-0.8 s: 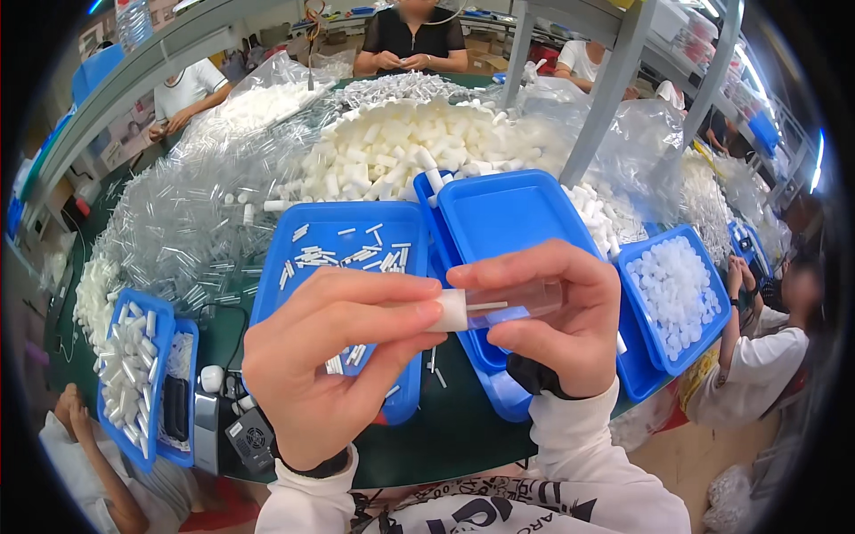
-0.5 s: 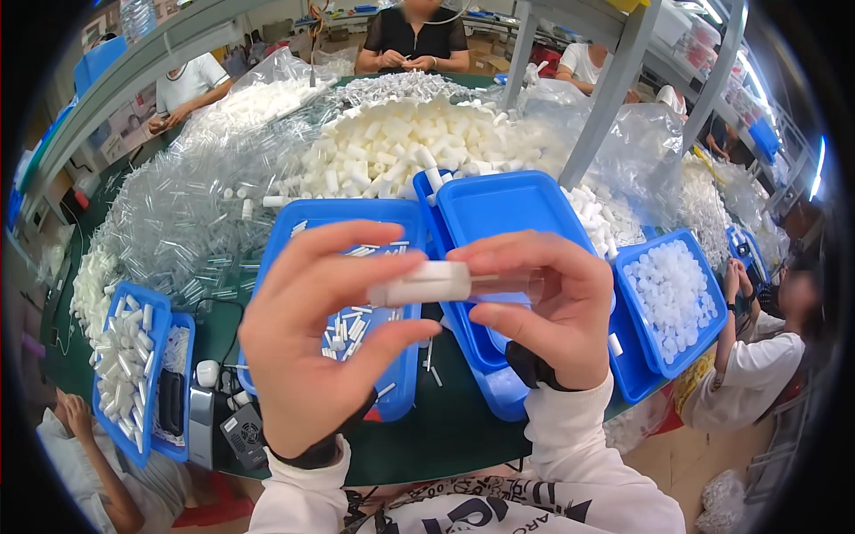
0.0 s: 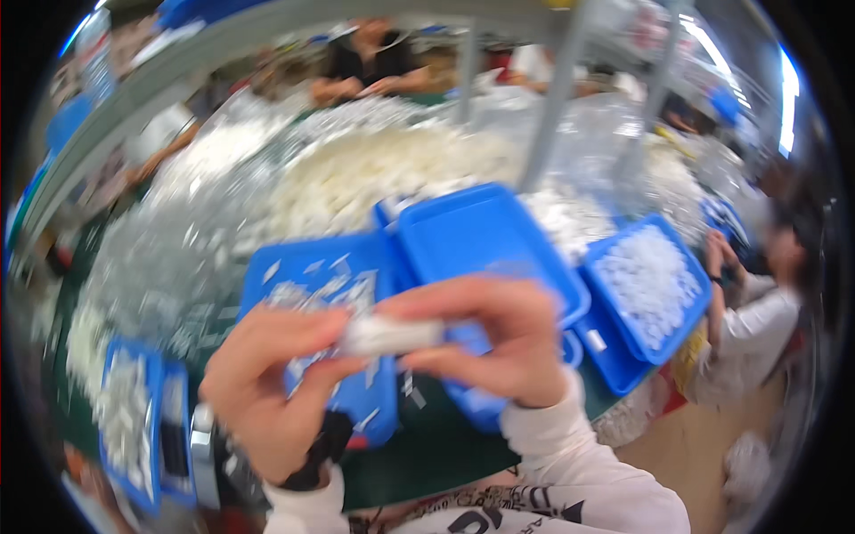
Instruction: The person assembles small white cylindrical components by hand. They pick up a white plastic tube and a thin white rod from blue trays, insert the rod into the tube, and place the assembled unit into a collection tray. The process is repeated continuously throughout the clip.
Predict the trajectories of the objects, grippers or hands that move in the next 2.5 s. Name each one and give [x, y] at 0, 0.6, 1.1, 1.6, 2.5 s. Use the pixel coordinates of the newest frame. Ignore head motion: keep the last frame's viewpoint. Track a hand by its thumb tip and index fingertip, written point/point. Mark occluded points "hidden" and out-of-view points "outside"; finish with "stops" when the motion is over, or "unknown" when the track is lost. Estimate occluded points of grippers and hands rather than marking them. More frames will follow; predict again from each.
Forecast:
clear plastic tube with white cap: [398, 335] [347, 348] [360, 361] [462, 462] [434, 512]
left hand: [348, 357]/[325, 333] [304, 357]/[293, 329] [324, 381]/[299, 345] [410, 484]/[417, 472] [394, 521]/[395, 510]
right hand: [407, 359]/[392, 302] [391, 369]/[373, 335] [387, 395]/[363, 343] [459, 500]/[447, 443] outside/[425, 513]

